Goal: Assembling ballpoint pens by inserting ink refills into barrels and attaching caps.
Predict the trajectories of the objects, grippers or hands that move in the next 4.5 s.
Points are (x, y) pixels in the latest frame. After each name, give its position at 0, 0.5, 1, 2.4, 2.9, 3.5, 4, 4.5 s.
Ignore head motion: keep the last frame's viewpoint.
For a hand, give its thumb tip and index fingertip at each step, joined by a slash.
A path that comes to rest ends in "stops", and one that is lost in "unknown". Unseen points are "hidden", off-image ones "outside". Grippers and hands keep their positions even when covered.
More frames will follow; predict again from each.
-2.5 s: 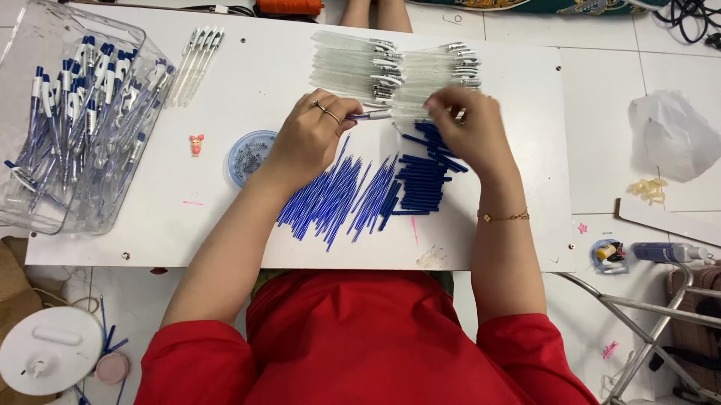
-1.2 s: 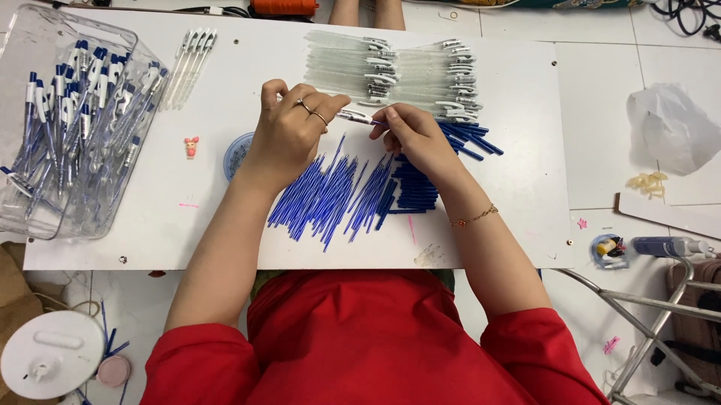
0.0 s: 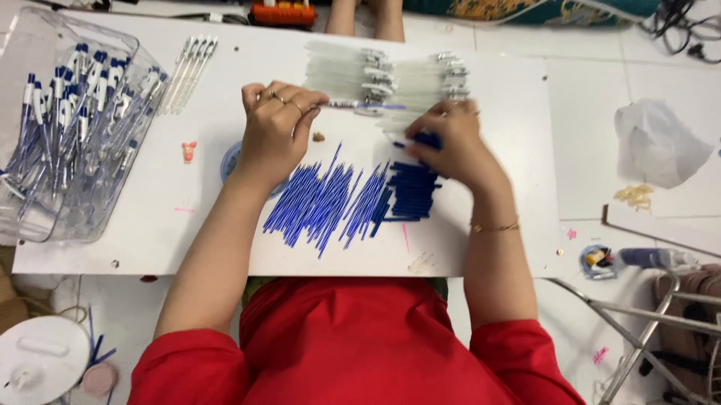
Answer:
clear pen with white clip: (327, 102) (324, 102) (325, 104) (343, 122) (325, 101) hidden hidden hidden
dark blue pen cap: hidden (414, 112) (418, 107) (389, 128) hidden hidden hidden hidden
left hand: (320, 105)/(328, 103) (317, 103)/(327, 99) (320, 104)/(329, 101) (346, 117)/(353, 120) (323, 107)/(345, 100) (21, 96)/(3, 98) (209, 69)/(192, 63) (210, 78)/(197, 78)
right hand: (413, 151)/(413, 136) (410, 115)/(410, 109) (413, 103)/(417, 105) (380, 122)/(382, 126) (406, 135)/(436, 64) (410, 115)/(415, 116) (401, 134)/(403, 125) (411, 116)/(406, 112)

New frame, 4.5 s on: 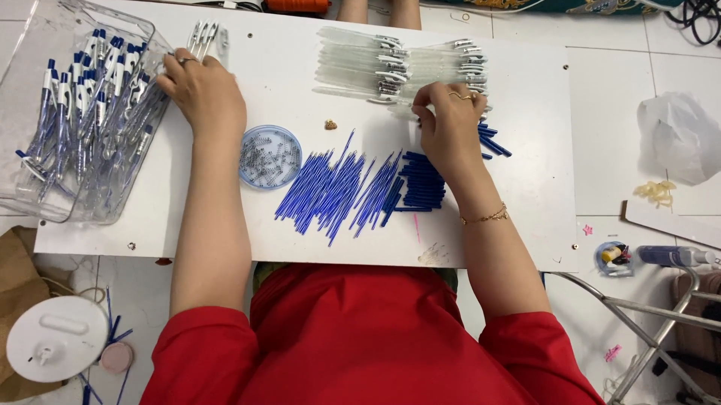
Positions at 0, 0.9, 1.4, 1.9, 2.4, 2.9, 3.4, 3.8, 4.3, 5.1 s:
clear pen barrel with white clip: (204, 58) (379, 112) (375, 106) (359, 90) (357, 92) (364, 97) (368, 103) (378, 112) (384, 115) (379, 105)
blue ink refill: hidden hidden hidden hidden hidden (455, 93) (446, 100) (406, 111) (390, 120) (393, 107)
left hand: (222, 71)/(209, 71) (348, 124)/(338, 121) (345, 119)/(346, 110) (326, 104)/(327, 98) (327, 106)/(326, 99) (334, 111)/(333, 103) (335, 112)/(339, 107) (348, 118)/(350, 114) (351, 122)/(354, 116) (347, 112)/(346, 107)
right hand: (423, 110)/(418, 107) (426, 97)/(433, 91) (414, 99)/(416, 92) (376, 181)/(365, 172) (373, 171)/(370, 169) (419, 97)/(422, 91) (408, 105)/(415, 89) (459, 82)/(403, 66) (437, 93)/(395, 83) (430, 152)/(424, 140)

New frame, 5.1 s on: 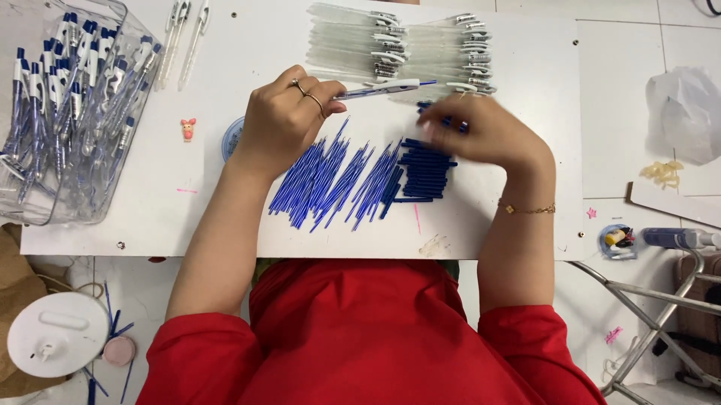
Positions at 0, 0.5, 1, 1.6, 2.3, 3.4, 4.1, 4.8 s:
clear pen barrel with white clip: (374, 90) (368, 88) (359, 80) (359, 83) (362, 88) hidden hidden hidden
blue ink refill: (391, 88) (385, 85) (375, 77) (377, 80) (375, 86) hidden hidden hidden
dark blue pen cap: hidden (421, 116) (432, 78) (434, 72) (424, 79) hidden hidden hidden
left hand: (340, 93)/(339, 87) (334, 91)/(336, 88) (325, 86)/(326, 80) (325, 89)/(327, 83) (328, 92)/(330, 87) (109, 34)/(94, 12) (339, 131)/(330, 104) (261, 61)/(273, 50)
right hand: (430, 136)/(424, 123) (426, 128)/(414, 115) (434, 87)/(428, 73) (446, 73)/(433, 66) (438, 80)/(423, 76) (451, 69)/(460, 43) (419, 118)/(419, 108) (417, 112)/(420, 107)

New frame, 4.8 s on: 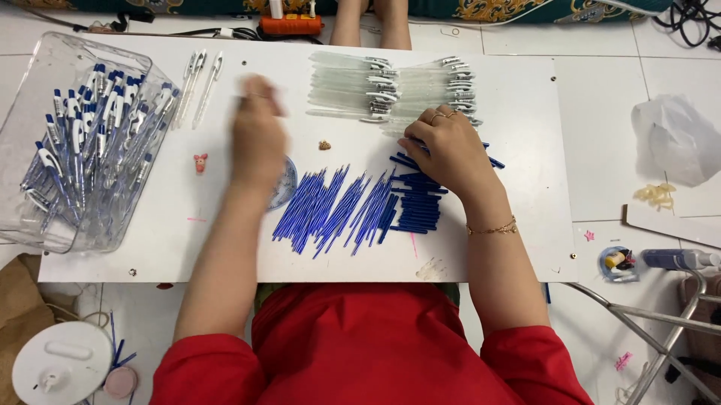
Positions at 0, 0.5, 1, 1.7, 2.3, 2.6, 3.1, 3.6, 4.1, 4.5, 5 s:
round blue dish of springs: (266, 181) (266, 181) (266, 181) (274, 170) (350, 131) (350, 129) (354, 135) (348, 137) (287, 111) (278, 123) (277, 123)
blue ink refill: hidden hidden hidden hidden (325, 146) (319, 142) (321, 141) (316, 135) (251, 111) (237, 108) hidden
left hand: (263, 101)/(273, 92) (213, 121)/(171, 100) (245, 123)/(242, 119) (263, 147)/(261, 145) (331, 116)/(325, 128) (335, 115)/(325, 128) (337, 125)/(331, 127) (330, 124)/(324, 126) (261, 95)/(256, 101) (248, 107)/(245, 110) (349, 157)/(343, 146)
right hand: (406, 141)/(408, 136) (410, 128)/(409, 110) (410, 131)/(411, 113) (411, 129)/(410, 114) (353, 137)/(341, 113) (343, 151)/(336, 132) (360, 154)/(344, 137) (372, 146)/(366, 131) (381, 126)/(386, 119) (382, 122)/(389, 113) (379, 122)/(390, 120)

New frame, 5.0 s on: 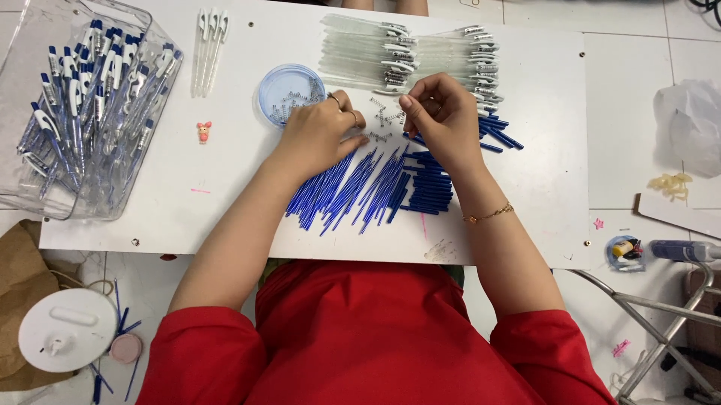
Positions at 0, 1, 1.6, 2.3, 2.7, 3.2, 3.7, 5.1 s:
left hand: (364, 137)/(358, 125) (358, 134)/(359, 127) (352, 126)/(360, 118) (341, 110)/(353, 103) (368, 130)/(367, 116) (357, 129)/(352, 127) (356, 124)/(353, 118) (362, 104)/(367, 97)
right hand: (399, 100)/(411, 98) (382, 144)/(379, 138) (388, 139)/(372, 102) (392, 119)/(398, 86) (431, 158)/(427, 150) (426, 151)/(424, 140) (422, 139)/(419, 136) (392, 114)/(393, 107)

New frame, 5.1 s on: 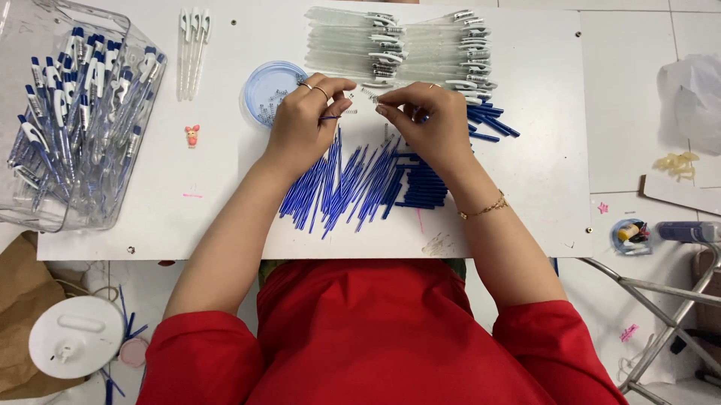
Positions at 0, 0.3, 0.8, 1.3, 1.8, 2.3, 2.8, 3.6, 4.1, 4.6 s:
blue ink refill: (321, 117) (327, 117) (328, 116) (308, 96) (332, 120) (337, 126) (337, 126) (316, 97) (301, 88) (301, 82)
small metal spring: (375, 100) (373, 101) (368, 107) (370, 99) (384, 100) (373, 113) (366, 117) (330, 71) (287, 49) (262, 46)
left hand: (350, 98)/(355, 90) (363, 110)/(361, 89) (359, 111)/(361, 114) (337, 101)/(352, 75) (359, 113)/(373, 116) (365, 118)/(379, 117) (363, 124)/(372, 121) (323, 101)/(343, 83) (302, 74)/(320, 67) (289, 66)/(301, 57)
right hand: (382, 106)/(382, 99) (385, 107)/(378, 99) (380, 103)/(369, 97) (377, 112)/(374, 96) (396, 103)/(391, 97) (398, 95)/(381, 106) (393, 105)/(377, 116) (422, 127)/(423, 109) (418, 107)/(420, 108) (360, 135)/(342, 125)

